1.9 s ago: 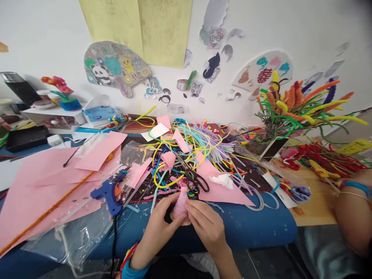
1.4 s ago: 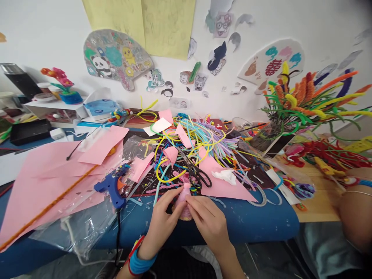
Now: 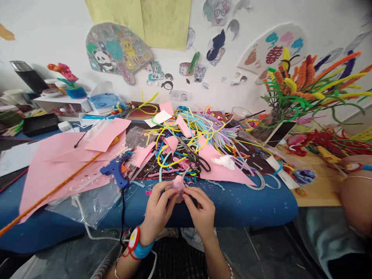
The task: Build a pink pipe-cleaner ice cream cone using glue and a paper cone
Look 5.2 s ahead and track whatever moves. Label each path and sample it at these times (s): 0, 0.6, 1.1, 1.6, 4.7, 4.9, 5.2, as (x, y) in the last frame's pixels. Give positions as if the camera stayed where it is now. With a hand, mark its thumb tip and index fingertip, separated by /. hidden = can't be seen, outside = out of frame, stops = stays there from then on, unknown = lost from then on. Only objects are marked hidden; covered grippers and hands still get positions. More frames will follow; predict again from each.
small googly eye: hidden (184, 204) (184, 217) (182, 250) (185, 251) stops
left hand: (173, 194)/(177, 190) (161, 196)/(164, 196) (162, 201)/(164, 202) (178, 254)/(170, 268) (170, 264)/(176, 249) unknown
right hand: (186, 194)/(181, 192) (186, 204)/(184, 200) (184, 217)/(186, 210) (178, 250)/(184, 247) (188, 252)/(191, 253) stops

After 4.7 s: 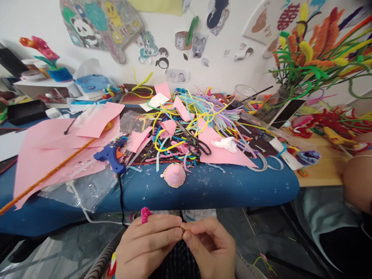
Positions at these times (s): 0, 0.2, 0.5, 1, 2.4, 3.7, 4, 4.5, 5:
right hand: (185, 232)/(189, 233) (185, 232)/(189, 233) (185, 232)/(190, 232) (185, 228)/(188, 226) (203, 198)/(202, 194) (201, 202)/(199, 198) (200, 203)/(199, 199) stops

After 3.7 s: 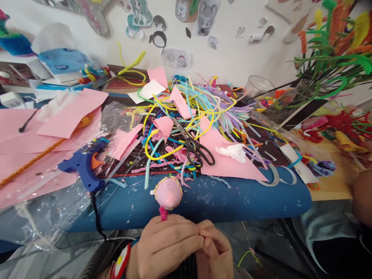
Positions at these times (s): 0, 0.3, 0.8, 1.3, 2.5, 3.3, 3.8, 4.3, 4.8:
left hand: (189, 244)/(204, 242) (185, 249)/(203, 246) (191, 253)/(204, 245) (195, 250)/(205, 244) (199, 242)/(206, 241) (198, 244)/(208, 240) (203, 244)/(208, 242) (201, 243)/(209, 240) (202, 238)/(207, 243)
right hand: (202, 242)/(200, 236) (201, 242)/(199, 237) (202, 243)/(200, 238) (204, 243)/(201, 238) (204, 239)/(200, 238) (204, 239)/(199, 238) (208, 239)/(200, 243) stops

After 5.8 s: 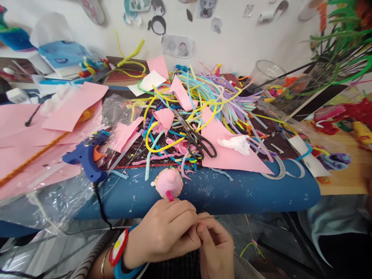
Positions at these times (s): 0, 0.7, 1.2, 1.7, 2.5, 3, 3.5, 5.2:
small googly eye: hidden (203, 222) (203, 225) (203, 227) hidden hidden (207, 223) (215, 207)
left hand: (192, 218)/(197, 230) (194, 219)/(201, 228) (192, 217)/(199, 230) (194, 226)/(205, 241) (189, 228)/(202, 224) (197, 234)/(209, 237) (199, 223)/(194, 250) (129, 194)/(133, 210)
right hand: (195, 226)/(191, 229) (203, 221)/(198, 223) (198, 222)/(194, 227) (202, 224)/(197, 230) (209, 224)/(203, 221) (208, 222)/(204, 216) (209, 224)/(204, 221) (217, 206)/(212, 206)

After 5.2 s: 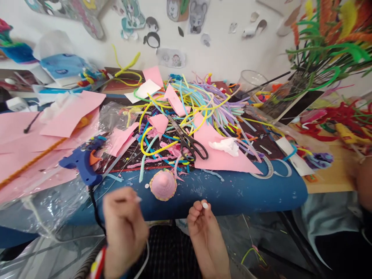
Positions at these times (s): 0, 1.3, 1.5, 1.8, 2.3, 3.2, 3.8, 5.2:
small googly eye: (205, 205) hidden hidden (169, 181) (167, 184) (164, 189) (165, 189) hidden
left hand: (123, 195)/(126, 209) (164, 189)/(167, 174) (164, 189)/(166, 175) (164, 189)/(165, 175) (163, 192)/(165, 176) (150, 194)/(149, 173) (142, 199)/(148, 200) (160, 243)/(171, 243)
right hand: (207, 204)/(203, 205) (174, 183)/(167, 179) (173, 184)/(166, 181) (179, 179)/(171, 177) (171, 184)/(172, 182) (164, 189)/(175, 163) (179, 211)/(175, 205) (171, 244)/(167, 239)

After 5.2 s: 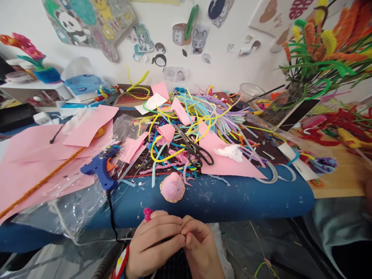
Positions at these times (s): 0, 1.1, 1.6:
right hand: (186, 241)/(182, 238) (190, 233)/(181, 239) (192, 231)/(183, 237)

